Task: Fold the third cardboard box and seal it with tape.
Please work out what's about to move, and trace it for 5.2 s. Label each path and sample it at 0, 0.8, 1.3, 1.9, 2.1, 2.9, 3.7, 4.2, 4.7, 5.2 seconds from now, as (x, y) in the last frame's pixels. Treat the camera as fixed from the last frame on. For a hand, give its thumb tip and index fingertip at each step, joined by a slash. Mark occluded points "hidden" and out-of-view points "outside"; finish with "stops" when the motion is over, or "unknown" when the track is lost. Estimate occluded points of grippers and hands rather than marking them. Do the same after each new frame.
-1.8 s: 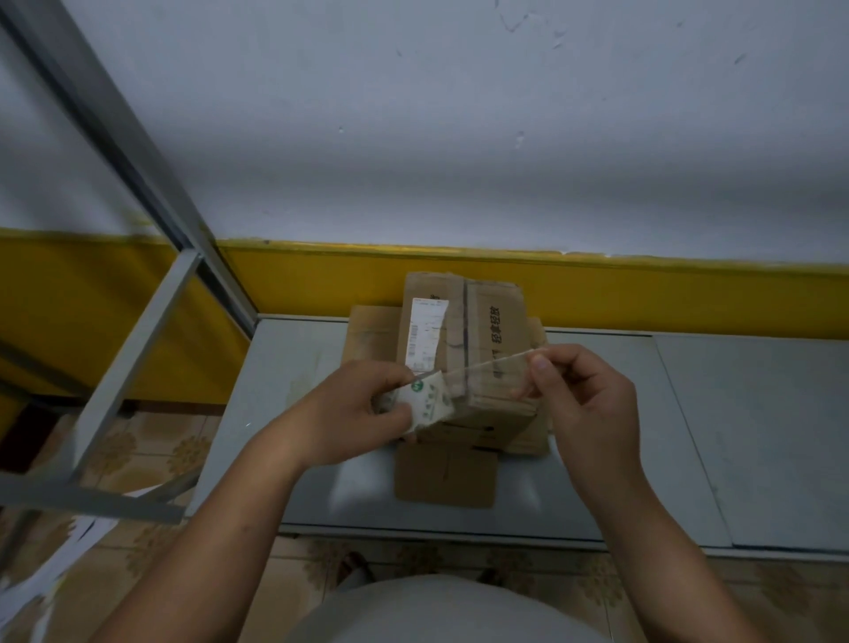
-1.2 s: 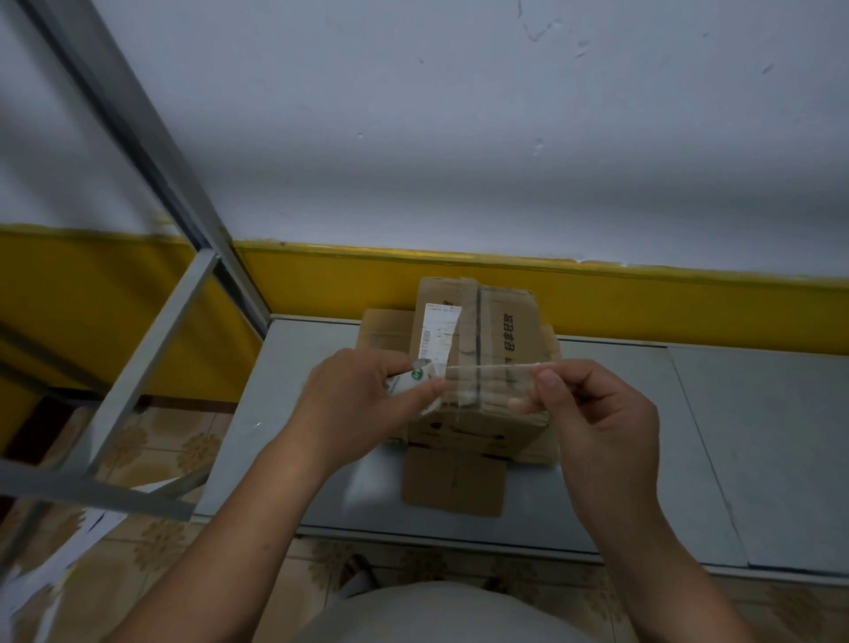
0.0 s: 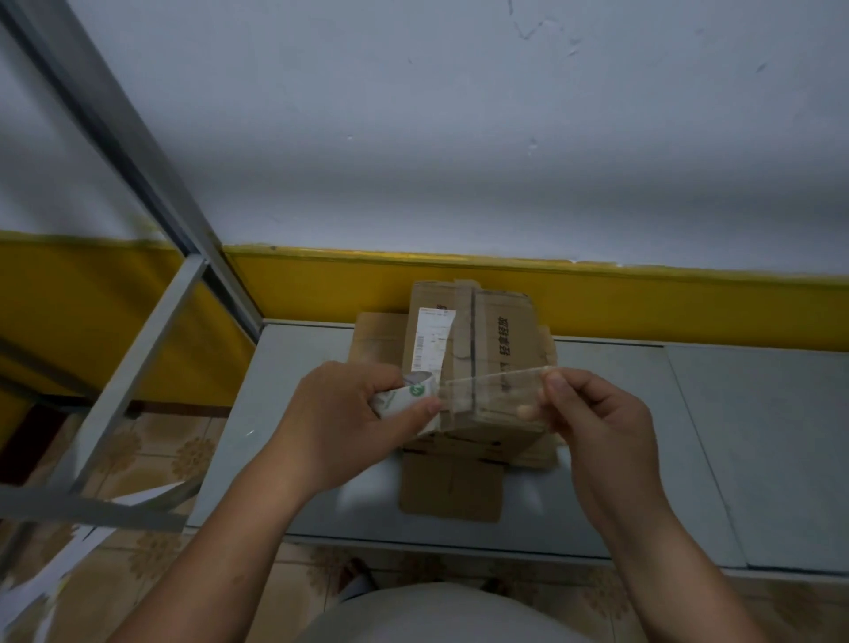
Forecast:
clear tape roll with white and green core: (409, 399) (384, 418) (372, 406) (390, 394) (389, 392) (387, 419) (399, 426) (364, 376) (351, 348) (357, 333)
left hand: (434, 397)/(399, 420) (406, 411)/(384, 431) (388, 388)/(374, 415) (411, 387)/(381, 413) (412, 384)/(389, 408) (411, 404)/(384, 425) (410, 422)/(403, 435) (371, 416)/(341, 406) (363, 400)/(362, 353) (348, 383)/(363, 353)
right hand: (555, 375)/(538, 373) (524, 404)/(515, 398) (510, 385)/(509, 370) (520, 376)/(530, 360) (530, 376)/(533, 368) (530, 407)/(524, 399) (555, 414)/(553, 397) (544, 341)/(546, 337) (531, 344)/(535, 341) (510, 362)/(508, 360)

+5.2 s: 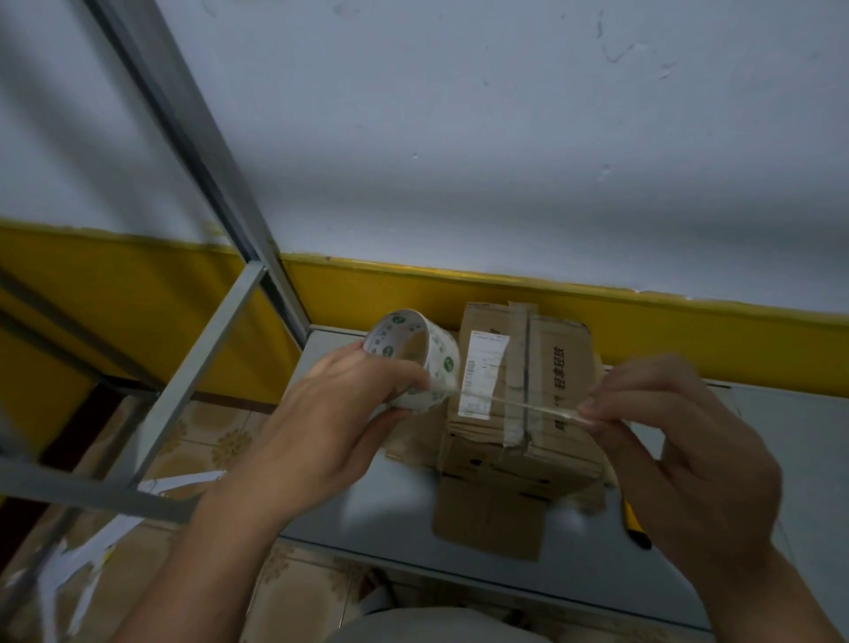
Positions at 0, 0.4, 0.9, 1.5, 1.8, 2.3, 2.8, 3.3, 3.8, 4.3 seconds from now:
clear tape roll with white and green core: (413, 357) (406, 369) (351, 379) (345, 379) stops
left hand: (403, 411)/(421, 382) (398, 419)/(409, 398) (357, 412)/(356, 397) (360, 400)/(353, 398) (371, 414)/(353, 387) (374, 624)/(335, 575) outside outside outside (294, 639)/(285, 602)
right hand: (585, 412)/(585, 412) (563, 400)/(560, 399) (484, 388)/(517, 322) (485, 396)/(491, 370) (485, 441)/(490, 400) (507, 594)/(492, 534) outside/(424, 620) outside outside (342, 628)/(349, 593)

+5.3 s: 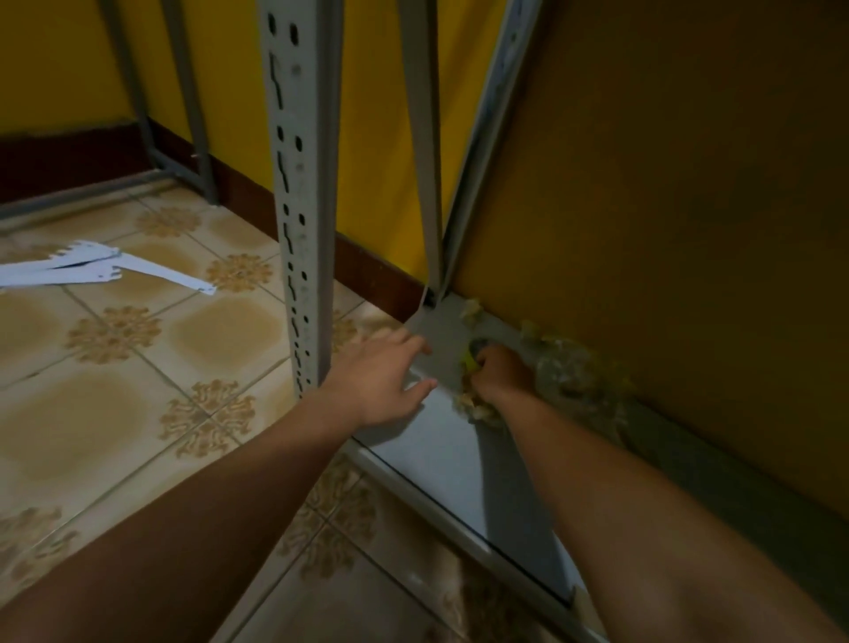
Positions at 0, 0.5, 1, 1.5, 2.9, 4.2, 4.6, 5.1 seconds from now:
yellow tape roll: (478, 355) (517, 327) (541, 325) hidden hidden hidden hidden hidden
left hand: (438, 377)/(429, 345) (462, 358)/(449, 328) (505, 292)/(469, 250) unknown
right hand: (470, 370)/(477, 364) (523, 346)/(528, 358) (567, 393)/(545, 383) unknown

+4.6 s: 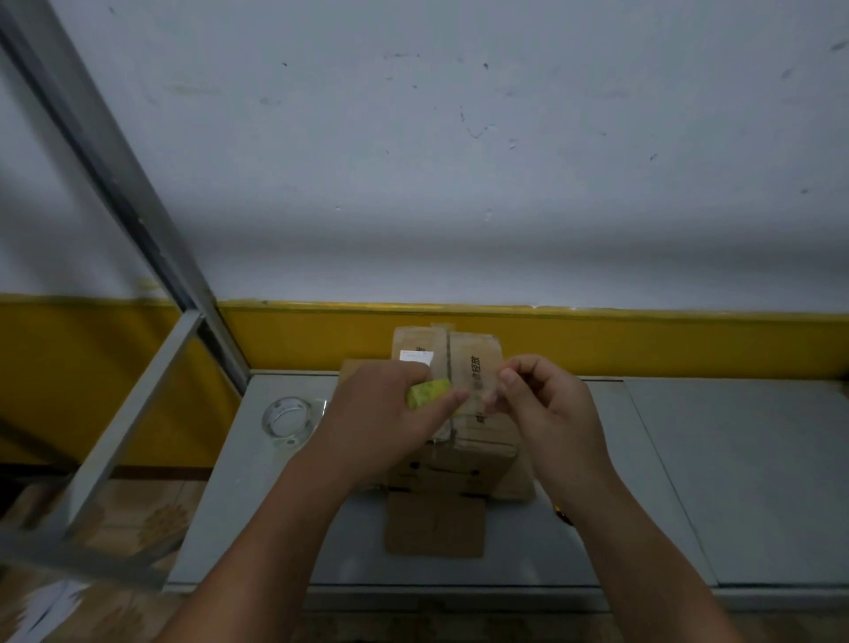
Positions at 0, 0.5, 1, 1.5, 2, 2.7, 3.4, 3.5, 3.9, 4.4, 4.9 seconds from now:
yellow tape roll: (430, 395) (442, 394) (440, 409) (443, 431) (423, 426) (395, 449) (332, 445) (330, 443) (331, 443) (337, 449) (336, 453)
left hand: (466, 389)/(423, 416) (474, 384)/(438, 414) (476, 406)/(433, 424) (457, 429)/(442, 450) (452, 419)/(431, 441) (419, 432)/(387, 464) (382, 430)/(345, 450) (382, 431)/(345, 448) (391, 426)/(338, 440) (397, 437)/(345, 444) (371, 439)/(338, 456)
right hand: (504, 373)/(493, 377) (492, 389)/(491, 366) (469, 401)/(467, 383) (492, 392)/(482, 399) (539, 372)/(523, 382) (545, 392)/(530, 407) (527, 436)/(518, 445) (524, 437)/(514, 444) (538, 439)/(528, 440) (532, 450)/(522, 453) (525, 475)/(525, 476)

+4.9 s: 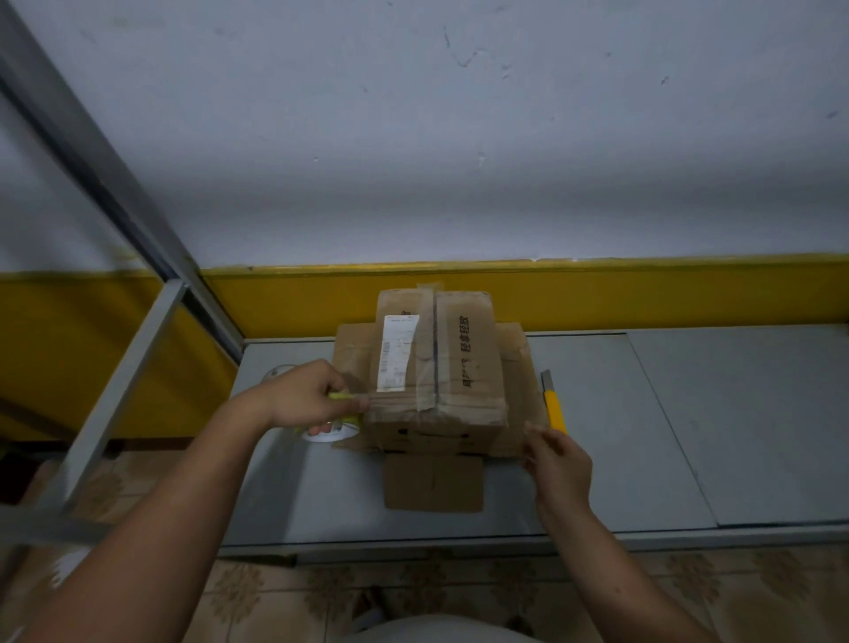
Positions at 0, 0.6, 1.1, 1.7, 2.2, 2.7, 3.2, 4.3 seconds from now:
yellow tape roll: (332, 418) (379, 432) (426, 453) (425, 451) (416, 452) (402, 459) (397, 483) (383, 479)
cardboard box with white label: (435, 375) (462, 372) (483, 380) (483, 379) (483, 379) (478, 384) (481, 384) (484, 381)
yellow utility knife: (553, 407) (553, 407) (553, 407) (595, 432) (630, 396) (469, 413) (459, 359) (450, 476)
left hand: (367, 402)/(334, 421) (410, 410)/(376, 427) (444, 428)/(432, 419) (443, 428)/(437, 428) (446, 421)/(442, 421) (444, 441)/(444, 424) (442, 449)/(437, 435) (437, 457)/(452, 377)
right hand: (526, 430)/(525, 431) (534, 394)/(544, 380) (563, 396)/(569, 384) (565, 445)/(573, 450) (634, 425)/(620, 444) (506, 410)/(499, 385) (483, 369)/(478, 351) (493, 501)/(479, 511)

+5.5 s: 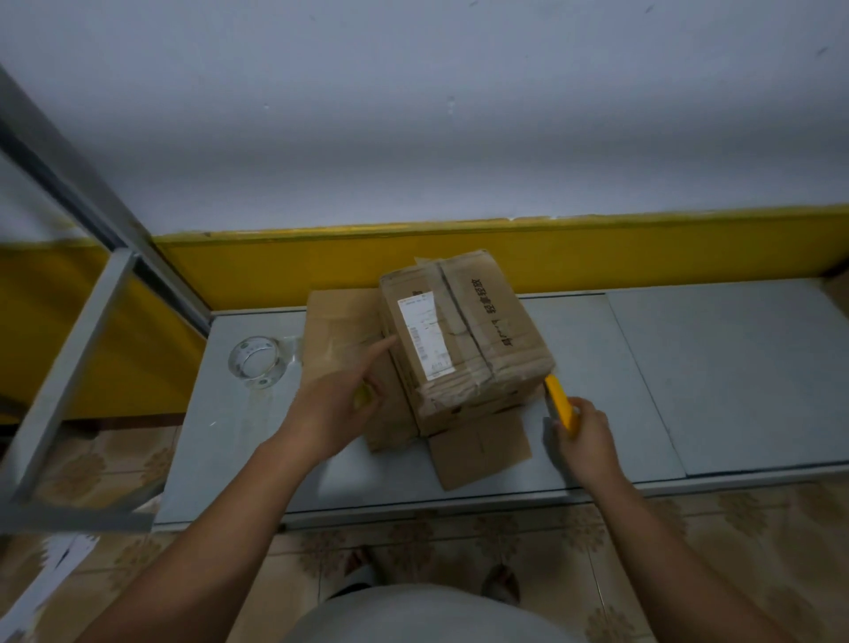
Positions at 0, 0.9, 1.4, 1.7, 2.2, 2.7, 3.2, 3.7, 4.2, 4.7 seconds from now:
yellow tape roll: (359, 396) (345, 381) (366, 394) stops
yellow utility knife: (560, 402) (586, 424) (586, 424) (586, 424) (586, 424) (586, 424) (586, 424) (586, 424) (586, 424) hidden
left hand: (378, 398)/(388, 334) (361, 417)/(380, 382) (418, 392)/(417, 397) (415, 393)/(421, 413) (433, 408)/(392, 414) (419, 405)/(394, 416) (407, 391)/(394, 405) (404, 403)/(393, 410) (459, 401)/(443, 327) (452, 369)/(408, 313)
right hand: (553, 425)/(567, 408) (577, 351)/(570, 341) (546, 349)/(551, 330) (547, 363)/(553, 344) (524, 389)/(529, 363) (527, 388)/(535, 371) (532, 391)/(543, 356) (524, 382)/(534, 359) (453, 405)/(461, 333) (495, 330)/(506, 301)

